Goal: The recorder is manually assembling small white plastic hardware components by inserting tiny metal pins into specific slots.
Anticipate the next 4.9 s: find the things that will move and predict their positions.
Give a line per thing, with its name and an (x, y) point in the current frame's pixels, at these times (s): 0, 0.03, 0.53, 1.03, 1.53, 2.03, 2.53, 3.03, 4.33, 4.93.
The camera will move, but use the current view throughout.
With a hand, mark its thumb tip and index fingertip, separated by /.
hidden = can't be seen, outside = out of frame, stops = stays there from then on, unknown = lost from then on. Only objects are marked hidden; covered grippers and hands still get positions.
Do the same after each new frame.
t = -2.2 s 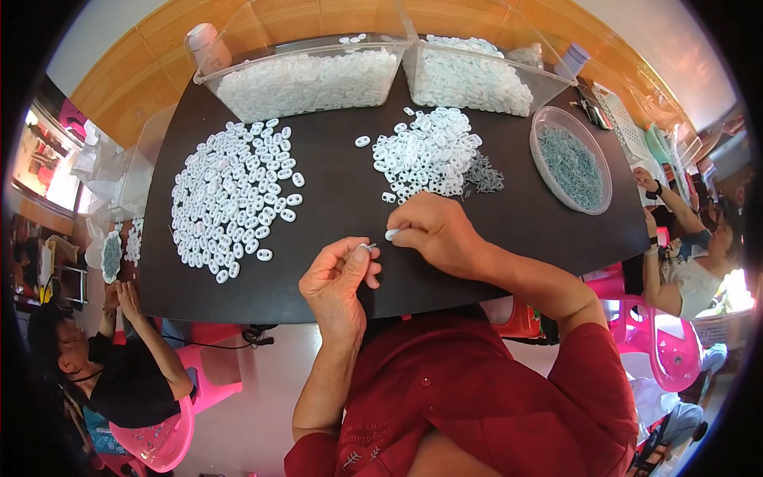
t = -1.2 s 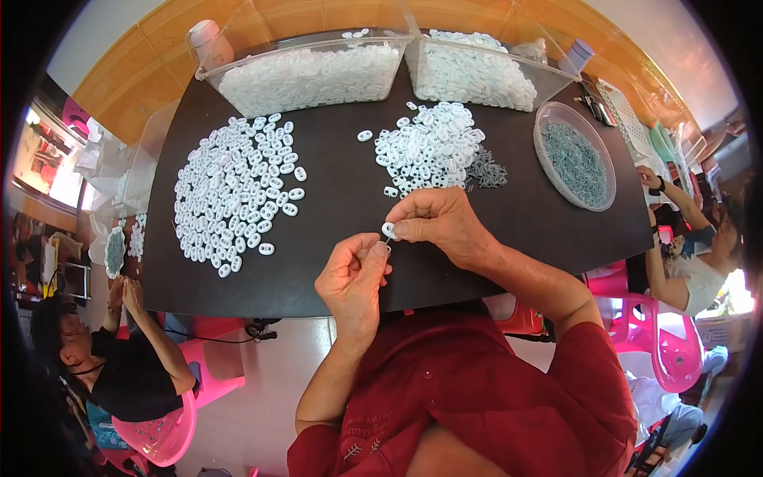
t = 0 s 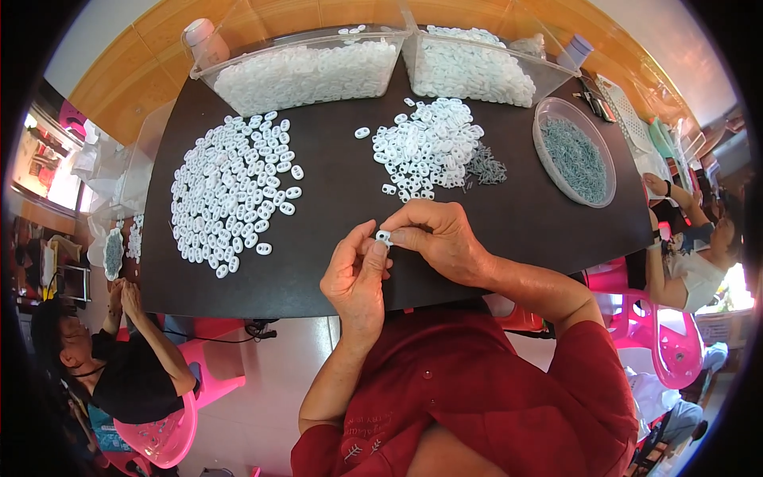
left hand: (381, 243)/(372, 224) (381, 243)/(373, 224) (381, 241)/(377, 226) (377, 239)/(375, 223) (373, 241)/(375, 225) (373, 246)/(371, 228) (372, 246)/(372, 229) (375, 247)/(376, 231) (368, 247)/(371, 228) (372, 257)/(375, 239)
right hand: (393, 236)/(388, 231) (393, 236)/(388, 231) (395, 234)/(389, 229) (390, 248)/(384, 231) (394, 243)/(388, 228) (393, 240)/(386, 233) (392, 253)/(391, 237) stops

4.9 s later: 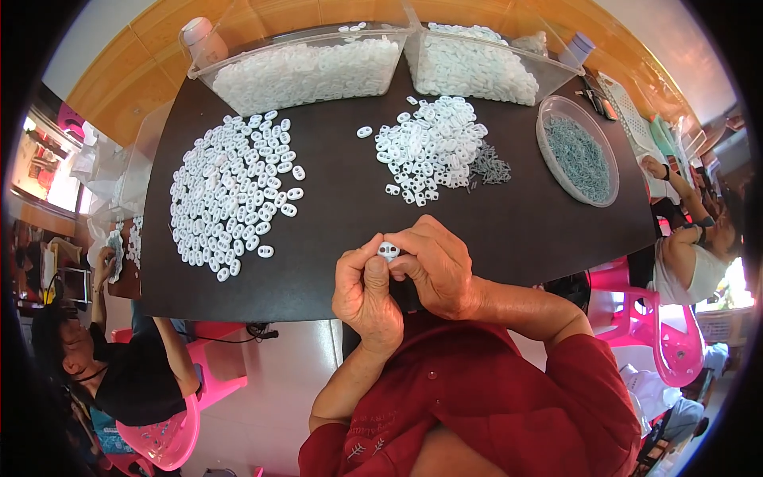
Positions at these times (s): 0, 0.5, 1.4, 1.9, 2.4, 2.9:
white oval two-hole plastic shell: (389, 249) (386, 253) (380, 249) (388, 263) (384, 265) (396, 244)
right hand: (396, 255)/(392, 236) (389, 265)/(392, 243) (382, 254)/(386, 236) (387, 268)/(393, 248) (384, 266)/(390, 253) (408, 240)/(408, 228)

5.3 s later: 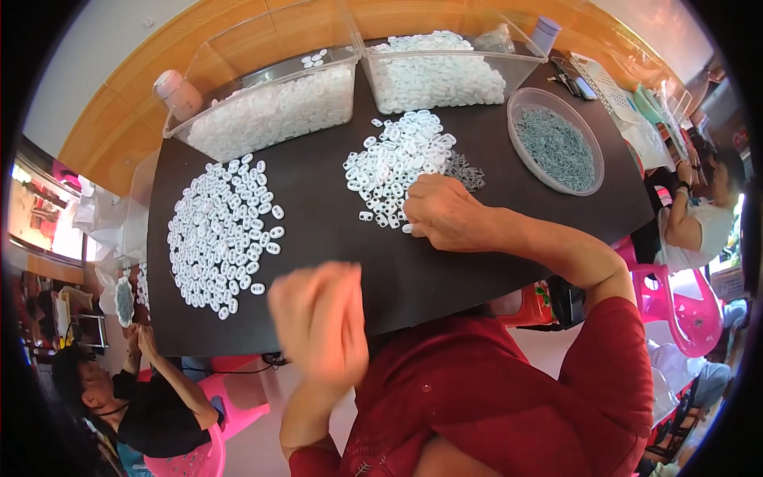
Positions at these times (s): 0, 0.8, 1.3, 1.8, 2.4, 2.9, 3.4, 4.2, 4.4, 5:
white oval two-hole plastic shell: (408, 228) (408, 227) (408, 227) (408, 227) (408, 227) (408, 227) (408, 227) (408, 227) (408, 227) (394, 243)
small white plastic insert: hidden hidden hidden hidden (377, 261) (376, 264) (369, 265) (367, 272) (361, 266) (362, 264)
left hand: (347, 291)/(349, 283) (362, 227)/(358, 221) (361, 226)/(350, 219) (364, 233)/(358, 221) (377, 260)/(380, 260) (379, 264)/(382, 265) (368, 268)/(372, 263) (367, 274)/(368, 267) (361, 270)/(363, 263) (359, 267)/(360, 258)
right hand: (415, 227)/(425, 222) (450, 195)/(459, 193) (437, 204)/(443, 202) (432, 214)/(434, 210) (395, 259)/(392, 250) (391, 263)/(389, 254) (385, 263)/(382, 258) (400, 251)/(401, 252) (438, 222)/(437, 211) (404, 244)/(397, 238)

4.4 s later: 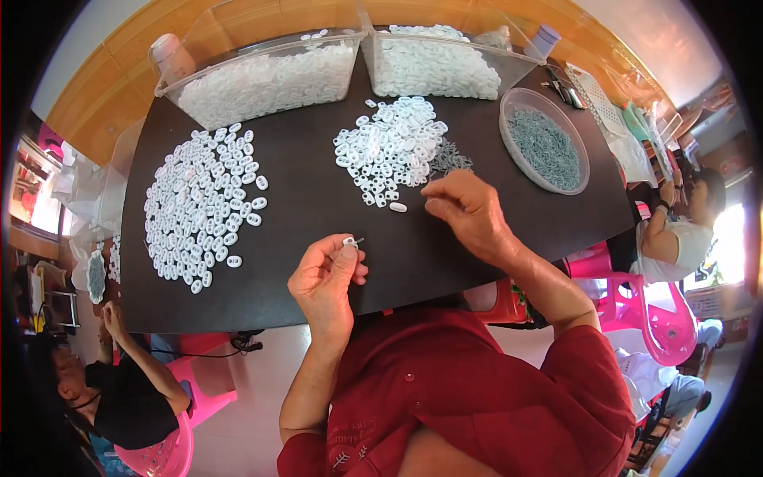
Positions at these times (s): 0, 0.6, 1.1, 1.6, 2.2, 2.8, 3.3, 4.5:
white oval two-hole plastic shell: (398, 206) (384, 221) (369, 234) (368, 236) (362, 233) (361, 236) (357, 238) (355, 240)
right hand: (429, 204)/(429, 194) (394, 223)/(388, 216) (380, 229)/(367, 224) (376, 228)/(365, 232) (370, 230)/(353, 224) (369, 233)/(353, 226) (365, 236)/(359, 232) (366, 235)/(358, 233)

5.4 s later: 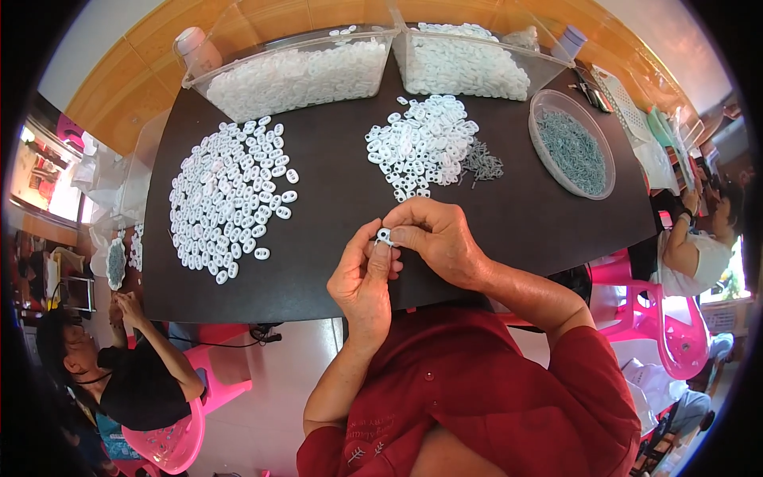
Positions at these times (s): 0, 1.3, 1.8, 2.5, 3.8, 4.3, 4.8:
white oval two-hole plastic shell: (384, 234) (387, 232) (383, 234) (378, 241) (381, 248) (384, 255) (389, 241)
small white plastic insert: (384, 242) (387, 242) (385, 244) (383, 249) (383, 255) (386, 261) hidden
left hand: (384, 245)/(380, 222) (377, 239)/(378, 219) (376, 243)/(377, 222) (363, 248)/(365, 230) (367, 256)/(373, 242) (371, 260)/(379, 249) (376, 249)/(379, 228)
right hand: (395, 233)/(387, 232) (397, 243)/(389, 219) (395, 246)/(388, 223) (383, 255)/(383, 230) (382, 256)/(389, 239) (386, 257)/(389, 243) (398, 244)/(397, 228)

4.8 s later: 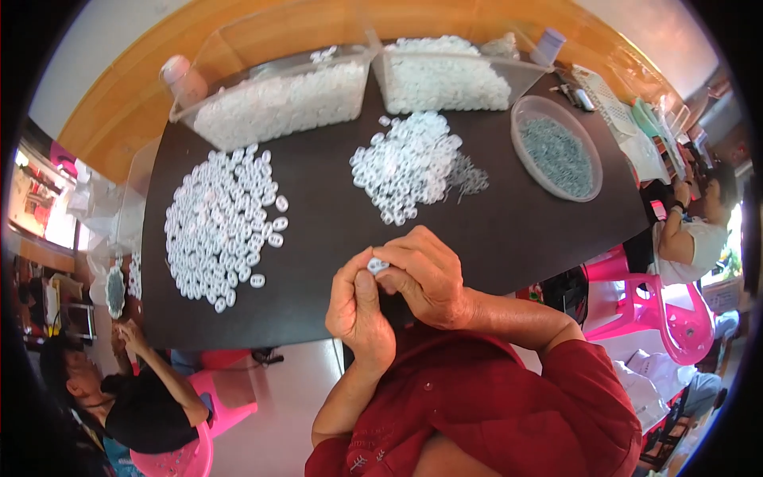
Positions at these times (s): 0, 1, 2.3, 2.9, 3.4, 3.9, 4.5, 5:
tiny grey metal pin: hidden hidden hidden (443, 219) (411, 241) (406, 246) (404, 248) (396, 242)
left hand: (365, 274)/(367, 253) (354, 191)/(354, 173) (383, 228)/(382, 221) (398, 238)/(393, 231) (399, 238)/(401, 229) (398, 242)/(402, 240) (402, 247)/(401, 247) (390, 244)/(396, 244)
right hand: (386, 267)/(384, 253) (465, 136)/(464, 134) (465, 204)/(460, 201) (450, 223)/(452, 213) (419, 246)/(417, 230) (414, 246)/(411, 231) (412, 248)/(407, 235) (404, 241)/(402, 233)

